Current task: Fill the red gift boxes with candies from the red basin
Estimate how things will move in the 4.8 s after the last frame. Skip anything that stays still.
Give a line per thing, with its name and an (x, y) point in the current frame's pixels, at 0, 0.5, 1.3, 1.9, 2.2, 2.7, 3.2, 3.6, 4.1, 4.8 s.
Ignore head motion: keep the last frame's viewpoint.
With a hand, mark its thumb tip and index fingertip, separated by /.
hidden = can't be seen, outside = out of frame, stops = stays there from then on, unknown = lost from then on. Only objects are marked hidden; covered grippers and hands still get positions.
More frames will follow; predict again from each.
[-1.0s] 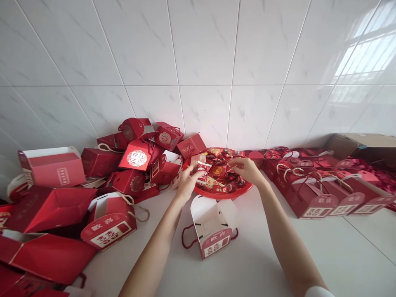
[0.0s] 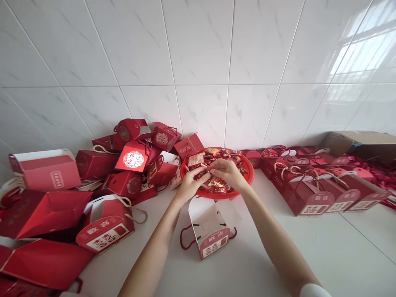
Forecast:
handful of red wrapped candies: (200, 172) (199, 172) (201, 173) (200, 172) (200, 172) (199, 172) (196, 168) (192, 168) (188, 167) (188, 168)
long gold wrapped candy: (210, 184) (210, 184) (210, 184) (210, 184) (210, 184) (210, 184) (206, 181) (208, 172) (231, 163) (232, 166)
left hand: (210, 173)/(210, 169) (210, 172)/(209, 172) (206, 170)/(209, 168) (207, 172)/(204, 167) (207, 173)/(204, 167) (207, 174)/(204, 167) (202, 169)/(197, 163) (198, 167)/(192, 162) (191, 164)/(186, 162) (192, 165)/(187, 163)
right hand: (209, 170)/(212, 169) (227, 188)/(232, 184) (209, 178)/(214, 173) (230, 177)/(227, 178) (235, 175)/(221, 172) (241, 183)/(233, 180) (210, 190)/(213, 185) (215, 183)/(219, 182) (232, 161)/(232, 157) (210, 166)/(205, 165)

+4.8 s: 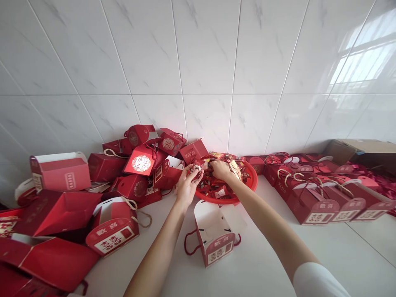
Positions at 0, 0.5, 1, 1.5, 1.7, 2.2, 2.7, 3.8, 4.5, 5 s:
red gift box with white label and cord handles: (215, 237) (215, 237) (215, 237) (215, 237) (215, 237) (215, 237) (216, 237) (221, 230) (217, 241) (217, 244)
handful of red wrapped candies: (196, 172) (200, 172) (202, 176) (205, 183) (212, 190) (208, 197) (217, 250) stops
left hand: (198, 169)/(193, 167) (204, 173)/(198, 168) (211, 178)/(204, 172) (208, 185)/(212, 178) (213, 197)/(216, 170) (207, 199)/(214, 177) (205, 210)/(201, 208) (204, 224)/(200, 229) (201, 235)/(202, 229) (200, 237)/(201, 226)
right hand: (214, 171)/(209, 170) (223, 165)/(224, 166) (218, 179)/(222, 181) (219, 197)/(221, 197) (217, 190)/(222, 190) (217, 205)/(221, 207) (217, 217)/(224, 212) (238, 214)/(246, 209) (229, 237)/(235, 244) (222, 238)/(228, 237)

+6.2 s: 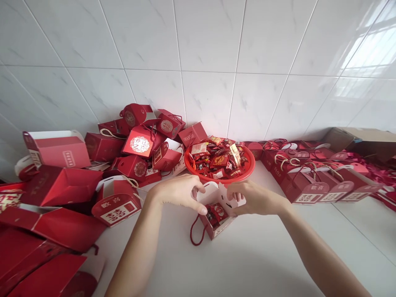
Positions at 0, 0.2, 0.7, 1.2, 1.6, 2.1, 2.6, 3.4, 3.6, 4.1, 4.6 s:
left hand: (206, 214)/(203, 195) (202, 212)/(206, 195) (209, 210)/(214, 188) (209, 210)/(210, 195) (219, 205)/(210, 205) (218, 219)/(210, 209) (217, 214)/(211, 204) (218, 214)/(214, 202) stops
right hand: (232, 213)/(231, 204) (225, 217)/(221, 212) (229, 230)/(223, 216) (225, 218)/(226, 215) (227, 217)/(224, 214) (228, 211)/(228, 199) (233, 206)/(236, 198) (238, 209)/(237, 207) (238, 210)/(234, 208) (238, 203)/(229, 194) (235, 194)/(240, 197)

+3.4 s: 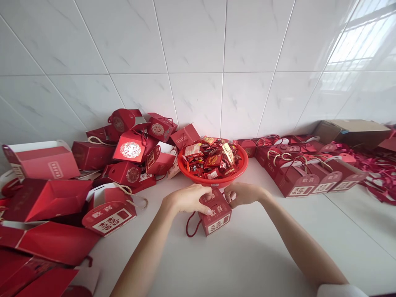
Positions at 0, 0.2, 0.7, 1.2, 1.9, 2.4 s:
red gift box with white label and cord handles: (215, 212) (214, 211) (215, 211) (215, 211) (217, 206) (228, 208)
left hand: (212, 215)/(209, 202) (212, 214)/(209, 202) (212, 214)/(209, 201) (212, 213)/(211, 201) (215, 174)/(216, 167) (235, 197)/(231, 168)
right hand: (232, 208)/(231, 205) (233, 208)/(229, 206) (232, 201)/(224, 193) (227, 193)/(233, 196) (219, 190)/(222, 194) (221, 186)/(234, 191)

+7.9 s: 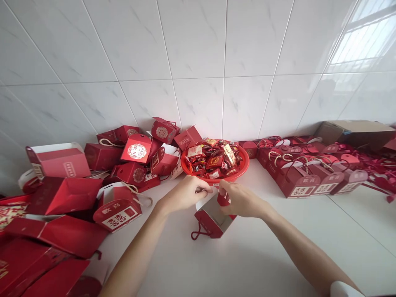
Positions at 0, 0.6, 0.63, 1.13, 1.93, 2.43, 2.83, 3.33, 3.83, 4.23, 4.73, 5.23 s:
red gift box with round emblem and cord handles: (215, 214) (210, 221) (211, 221) (215, 216) (215, 209) stops
tan and red candy packet: (195, 151) (195, 151) (195, 151) (195, 151) (195, 151) (197, 149) (200, 150) (199, 153) (203, 155) (202, 157) (198, 154) (204, 157)
red and white wrapped candies: hidden hidden hidden hidden hidden hidden hidden (211, 151) (218, 151) (217, 152) (211, 155) (221, 151)
left hand: (207, 192)/(213, 200) (197, 231)/(202, 199) (197, 231)/(202, 201) (201, 224)/(203, 207) (196, 173)/(197, 168) (203, 167)/(199, 149) (200, 161)/(205, 158) (203, 152)/(203, 150) (199, 159)/(201, 157) (193, 163)/(194, 158) (205, 157)/(205, 149) (200, 168)/(202, 166)
right hand: (221, 210)/(224, 197) (226, 198)/(230, 198) (225, 198)/(229, 198) (233, 232)/(225, 211) (219, 167)/(222, 170) (214, 157)/(217, 162) (213, 157)/(217, 161) (215, 152)/(216, 152) (219, 152)/(220, 151) (212, 165)/(209, 153) (212, 159)/(210, 154) (221, 156)/(225, 154)

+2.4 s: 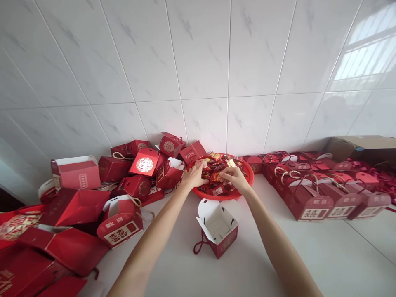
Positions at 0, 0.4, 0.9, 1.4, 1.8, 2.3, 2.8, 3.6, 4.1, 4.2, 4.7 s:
tan and red candy packet: (201, 163) (204, 164) (203, 168) (207, 171) (206, 171) (201, 170) (207, 172) (209, 171) (207, 171) (207, 171) (205, 169)
red and white wrapped candies: hidden hidden (215, 166) (222, 167) (220, 167) (215, 171) (224, 167) (227, 166) (228, 167) (228, 167) (225, 169)
left hand: (207, 182)/(204, 163) (204, 176)/(209, 172) (207, 167)/(208, 164) (203, 174)/(205, 172) (197, 178)/(198, 172) (208, 172)/(209, 164) (204, 184)/(206, 181) (212, 183)/(217, 178) (224, 181)/(223, 183) (220, 175)/(222, 176) (213, 167)/(212, 169)
right hand: (217, 173)/(221, 178) (217, 172)/(220, 177) (218, 168)/(220, 167) (222, 168)/(224, 166) (216, 181)/(213, 168) (216, 174)/(214, 169) (224, 172)/(229, 169) (225, 168)/(225, 167) (228, 167)/(228, 165) (228, 167)/(228, 165) (222, 170)/(221, 168)

